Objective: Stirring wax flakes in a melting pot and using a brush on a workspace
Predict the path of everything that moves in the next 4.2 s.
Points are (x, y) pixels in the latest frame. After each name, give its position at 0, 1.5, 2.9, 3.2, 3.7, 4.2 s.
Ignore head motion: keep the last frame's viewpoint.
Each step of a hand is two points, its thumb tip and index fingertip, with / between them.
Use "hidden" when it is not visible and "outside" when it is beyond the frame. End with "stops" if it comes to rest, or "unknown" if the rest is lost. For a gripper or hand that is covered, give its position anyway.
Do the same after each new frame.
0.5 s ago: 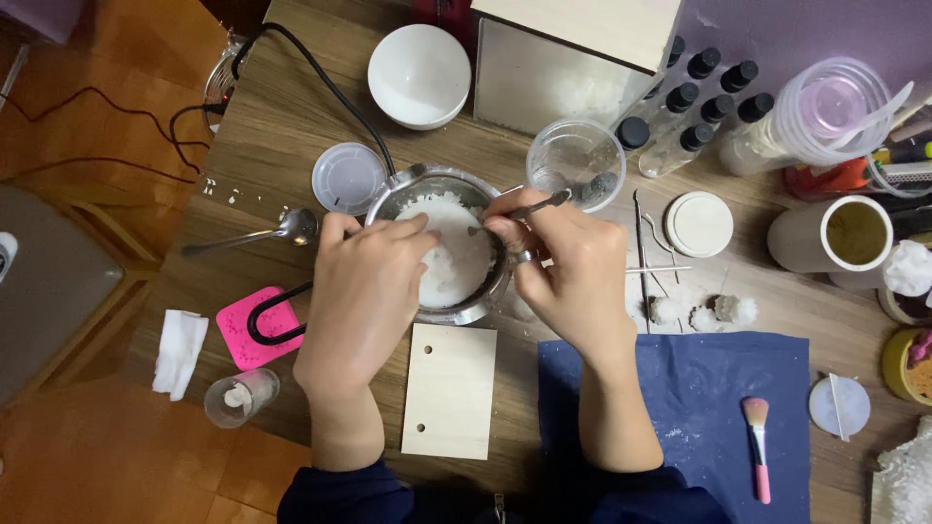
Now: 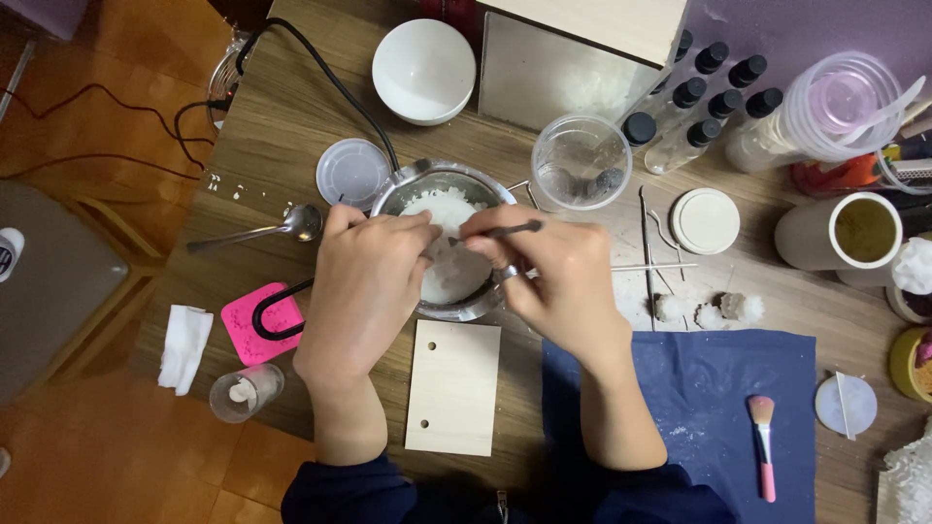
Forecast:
thin metal spatula: (498, 233) (564, 247) (510, 169) stops
left hand: (418, 252)/(438, 243) (477, 266)/(459, 212) (467, 256)/(462, 214) (446, 253)/(450, 234) (435, 236)/(433, 240) (462, 246)/(453, 237)
right hand: (480, 237)/(472, 238) (574, 190)/(551, 209) (492, 198)/(514, 183) stops

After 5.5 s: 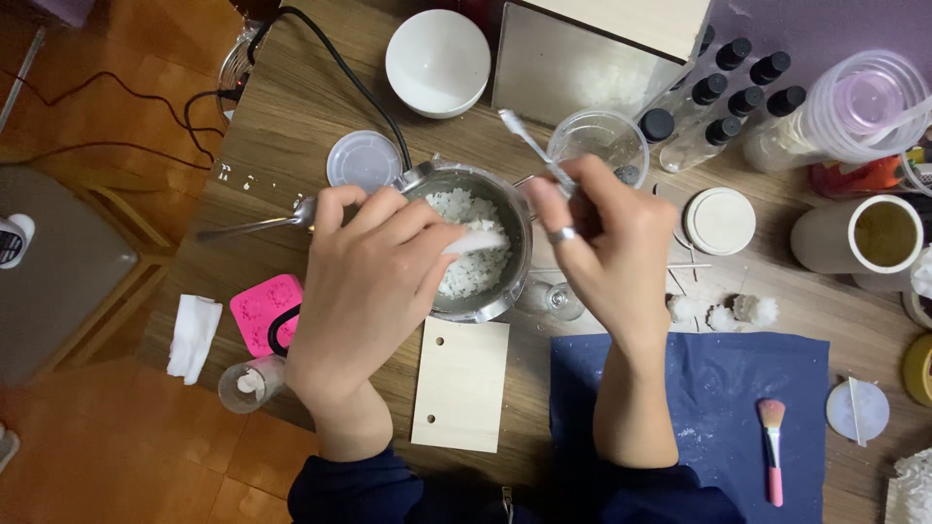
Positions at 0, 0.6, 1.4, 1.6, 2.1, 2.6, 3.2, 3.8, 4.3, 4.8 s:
white round wax disc: (466, 240) (466, 255) (467, 260) (465, 260) (465, 252) (470, 254) (457, 232) (472, 254) (473, 262) (459, 270)
thin metal spatula: (548, 160) (677, 308) (600, 273) (512, 240) (609, 265) (607, 209) (677, 231) (704, 392) (526, 371) (509, 364)
left hand: (453, 247)/(462, 238) (445, 249)/(466, 251) (439, 261)/(461, 251) (443, 259)/(446, 262) (431, 246)/(451, 241) (444, 240)/(455, 235) (436, 239)/(441, 218) (441, 244)/(443, 236) (443, 251)/(445, 239) (431, 252)/(429, 247)
right hand: (540, 182)/(552, 203) (632, 307)/(596, 243) (547, 275)/(526, 263) (496, 246)/(489, 245) (568, 270)/(544, 260) (584, 206)/(547, 219) (657, 235)/(602, 221) (704, 383)/(667, 360) (509, 375)/(503, 312) (491, 369)/(494, 293)

